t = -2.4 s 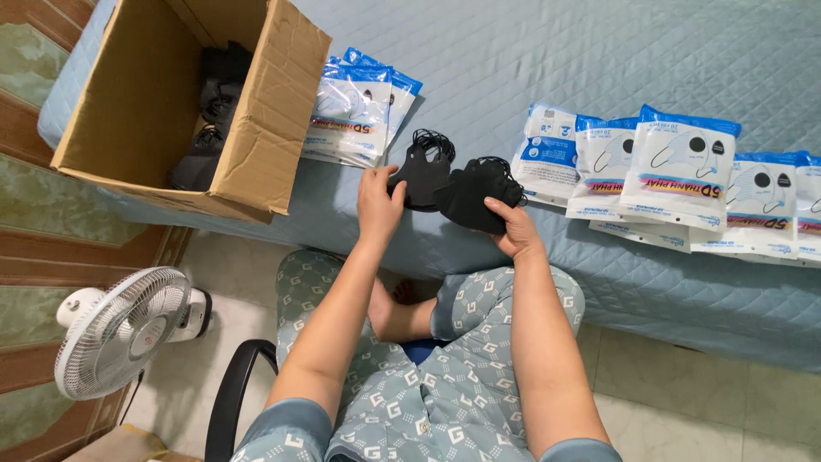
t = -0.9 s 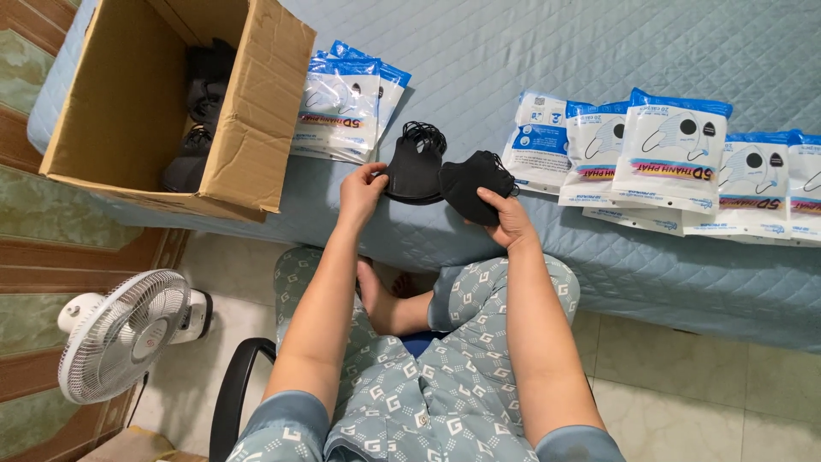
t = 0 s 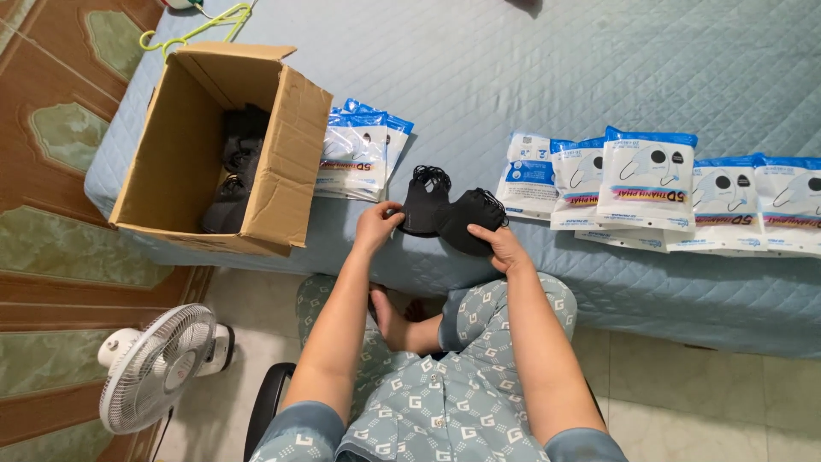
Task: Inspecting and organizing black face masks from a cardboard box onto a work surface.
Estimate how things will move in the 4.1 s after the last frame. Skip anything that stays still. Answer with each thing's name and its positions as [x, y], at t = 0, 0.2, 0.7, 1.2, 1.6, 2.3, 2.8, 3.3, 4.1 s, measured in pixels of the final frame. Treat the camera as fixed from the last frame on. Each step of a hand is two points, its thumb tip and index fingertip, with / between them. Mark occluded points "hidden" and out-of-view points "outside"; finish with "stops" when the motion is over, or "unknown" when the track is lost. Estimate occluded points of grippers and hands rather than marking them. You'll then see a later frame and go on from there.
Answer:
black face mask: hidden hidden hidden hidden hidden [440, 187] [425, 202] [432, 205] hidden
left hand: [403, 217]/[401, 208] [403, 217]/[400, 208] [440, 226]/[432, 208] [448, 233]/[439, 207] [441, 230]/[436, 221] [412, 189]/[410, 184] [399, 210]/[398, 203] [422, 206]/[417, 197] [421, 202]/[421, 193]

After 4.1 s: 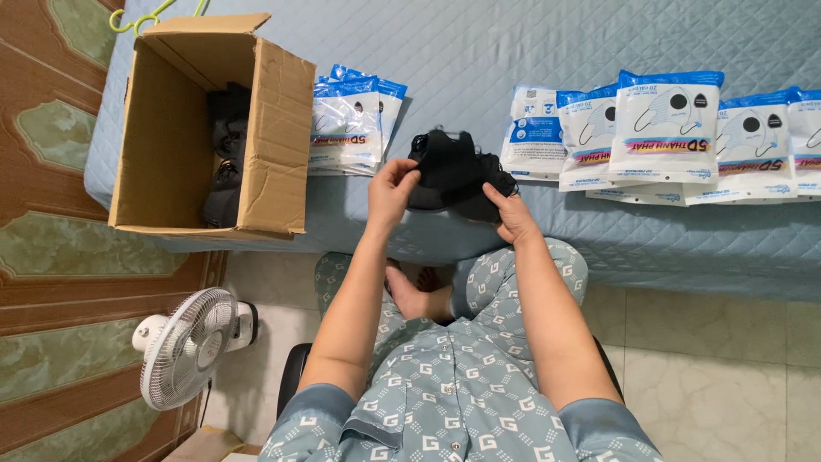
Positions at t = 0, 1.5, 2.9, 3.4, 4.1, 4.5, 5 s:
black face mask: [446, 163] [423, 168] hidden hidden hidden hidden hidden
left hand: [417, 174]/[415, 165] [443, 197]/[443, 183] [398, 185]/[396, 176] [438, 264]/[437, 263] [432, 283]/[422, 281] [420, 290]/[410, 286] [420, 284]/[408, 288]
right hand: [479, 184]/[481, 174] [472, 191]/[478, 175] [486, 182]/[483, 179] [465, 187]/[476, 175] [450, 188]/[475, 180] [458, 187]/[480, 181] [456, 184]/[480, 180]

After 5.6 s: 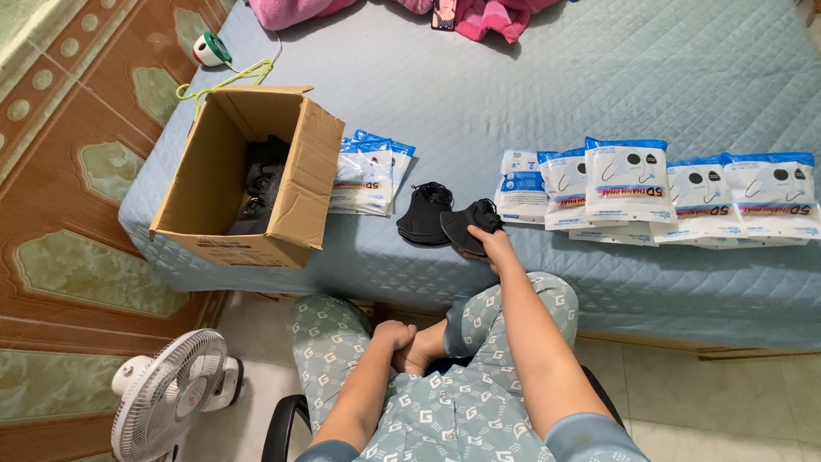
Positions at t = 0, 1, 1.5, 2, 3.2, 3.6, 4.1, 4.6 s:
bunch of black face masks: [470, 227] [473, 232] [477, 234] stops
left hand: [414, 329]/[400, 338] [422, 341]/[409, 347] [434, 338]/[427, 340] [441, 245]/[437, 229] [407, 232]/[405, 221] [415, 235]/[414, 225] [457, 237]/[453, 221] [453, 238]/[450, 228]
right hand: [452, 221]/[480, 229] [468, 231]/[482, 232] [469, 230]/[483, 232] [472, 233]/[481, 230] [486, 233]/[483, 234] [493, 227]/[486, 233] [487, 237]/[484, 237] [486, 238]/[481, 240]

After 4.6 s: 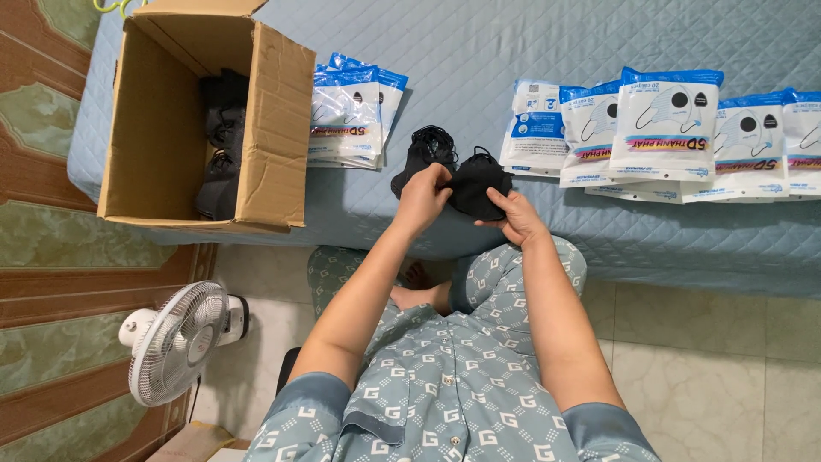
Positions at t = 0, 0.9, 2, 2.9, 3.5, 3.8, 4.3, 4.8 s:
black face mask: [470, 185] [428, 171] [424, 162] hidden hidden hidden hidden hidden
black face mask: hidden hidden [470, 190] [425, 169] [429, 158] [429, 158] [429, 158] hidden
black face mask: hidden hidden hidden hidden hidden hidden [469, 177] [431, 164]
left hand: [449, 192]/[447, 180] [406, 183]/[403, 164] [441, 192]/[441, 189] [403, 181]/[402, 170] [444, 183]/[439, 173] [448, 195]/[448, 178] [429, 185]/[431, 177] [400, 183]/[398, 168]
right hand: [487, 188]/[482, 189] [497, 185]/[495, 180] [487, 187]/[485, 186] [497, 184]/[496, 183] [488, 187]/[487, 184] [485, 188]/[486, 184] [490, 184]/[490, 184] [506, 177]/[498, 180]

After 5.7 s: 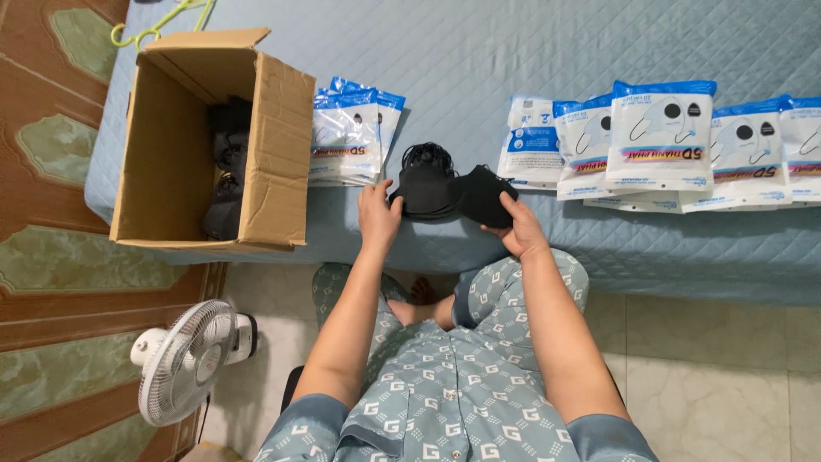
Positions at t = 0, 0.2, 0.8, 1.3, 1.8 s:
black face mask: hidden hidden [455, 192] [423, 183] [430, 183]
left hand: [399, 199]/[390, 183] [421, 190]/[416, 178] [429, 193]/[429, 185] [391, 193]/[390, 183] [423, 189]/[422, 178]

